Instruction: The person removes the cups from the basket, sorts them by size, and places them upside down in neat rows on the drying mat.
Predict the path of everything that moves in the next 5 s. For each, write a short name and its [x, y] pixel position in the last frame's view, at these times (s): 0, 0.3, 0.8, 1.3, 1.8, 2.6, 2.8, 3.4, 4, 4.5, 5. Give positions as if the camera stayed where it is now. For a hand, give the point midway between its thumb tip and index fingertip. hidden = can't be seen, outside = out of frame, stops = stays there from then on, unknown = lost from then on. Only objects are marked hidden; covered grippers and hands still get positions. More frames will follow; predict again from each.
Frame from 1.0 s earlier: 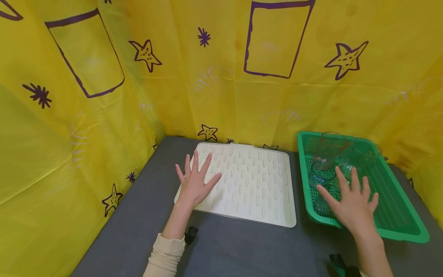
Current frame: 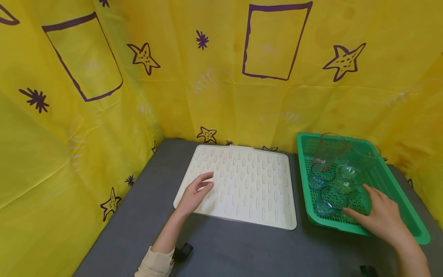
small green glass cup: [356, 206] [356, 206] [358, 207] [362, 205] [372, 196] [308, 184] [292, 185] [265, 193] [257, 198] [252, 197] [246, 194]
left hand: [210, 179] [210, 182] [211, 186] [212, 188] [214, 190] [223, 190] [228, 191] [243, 199] [250, 202] [248, 200] [243, 194]
right hand: [356, 196] [361, 201] [362, 203] [365, 201] [373, 189] [306, 181] [288, 182] [259, 192] [250, 198] stops

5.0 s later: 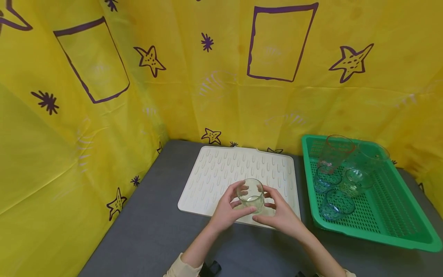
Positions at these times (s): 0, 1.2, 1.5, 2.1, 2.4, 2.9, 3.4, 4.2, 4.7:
small green glass cup: [251, 196] [254, 206] [254, 203] [254, 197] [253, 197] [247, 185] [237, 170] [224, 154] [222, 154]
left hand: [247, 195] [249, 203] [246, 199] [242, 194] [240, 195] [198, 181] [185, 185] stops
right hand: [254, 202] [254, 211] [255, 204] [259, 196] [257, 196] [250, 182] [236, 169] [221, 151] [219, 151]

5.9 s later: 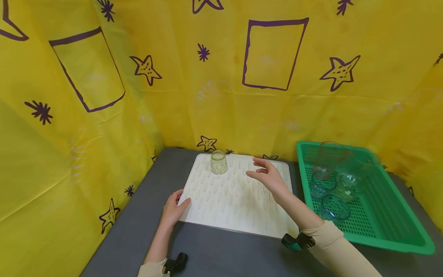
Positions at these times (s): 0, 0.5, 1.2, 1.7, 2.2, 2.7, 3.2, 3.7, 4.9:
small blue glass cup: [333, 209] [333, 209] [333, 209] [333, 209] [334, 210] [338, 194] [310, 188] [279, 196] [261, 209]
left hand: [182, 196] [182, 196] [182, 196] [182, 197] [182, 197] [183, 195] [197, 192] [230, 196] [255, 209]
right hand: [249, 167] [289, 174] [334, 191] [334, 202] [332, 206] [336, 190] [308, 183] [274, 192] [257, 207]

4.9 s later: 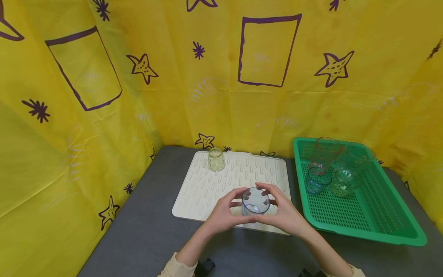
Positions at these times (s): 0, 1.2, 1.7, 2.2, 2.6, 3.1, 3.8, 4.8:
small blue glass cup: [255, 204] [253, 205] [252, 208] [251, 203] [249, 202] [246, 192] [243, 171] [236, 163]
left hand: [250, 204] [244, 201] [244, 205] [240, 200] [238, 199] [218, 191] [181, 192] [183, 198]
right hand: [252, 202] [253, 210] [251, 212] [254, 204] [253, 203] [250, 191] [245, 170] [236, 159]

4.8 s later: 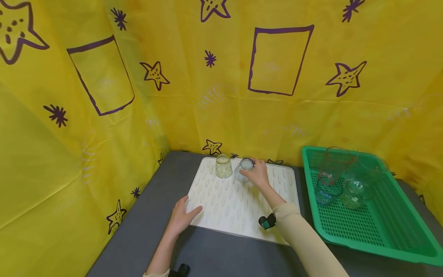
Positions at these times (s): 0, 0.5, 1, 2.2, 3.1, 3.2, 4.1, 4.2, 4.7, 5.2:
right hand: [243, 166] [243, 165] [242, 166] [256, 167] [309, 174] [316, 175] [333, 185] [333, 184] [329, 186] [330, 187]

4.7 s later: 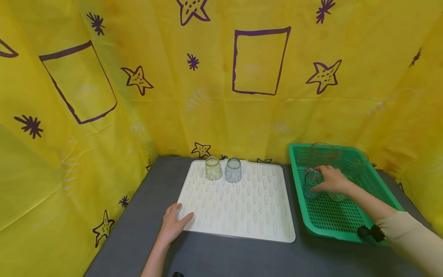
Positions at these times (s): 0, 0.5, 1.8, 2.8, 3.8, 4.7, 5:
small blue glass cup: [314, 185] [314, 184] [319, 173] [283, 188] [258, 210] [251, 210] [251, 207]
left hand: [182, 212] [182, 212] [183, 209] [221, 202] [250, 213] [247, 212] [247, 209]
right hand: [314, 181] [314, 182] [317, 168] [281, 180] [253, 206] [258, 208] [254, 213]

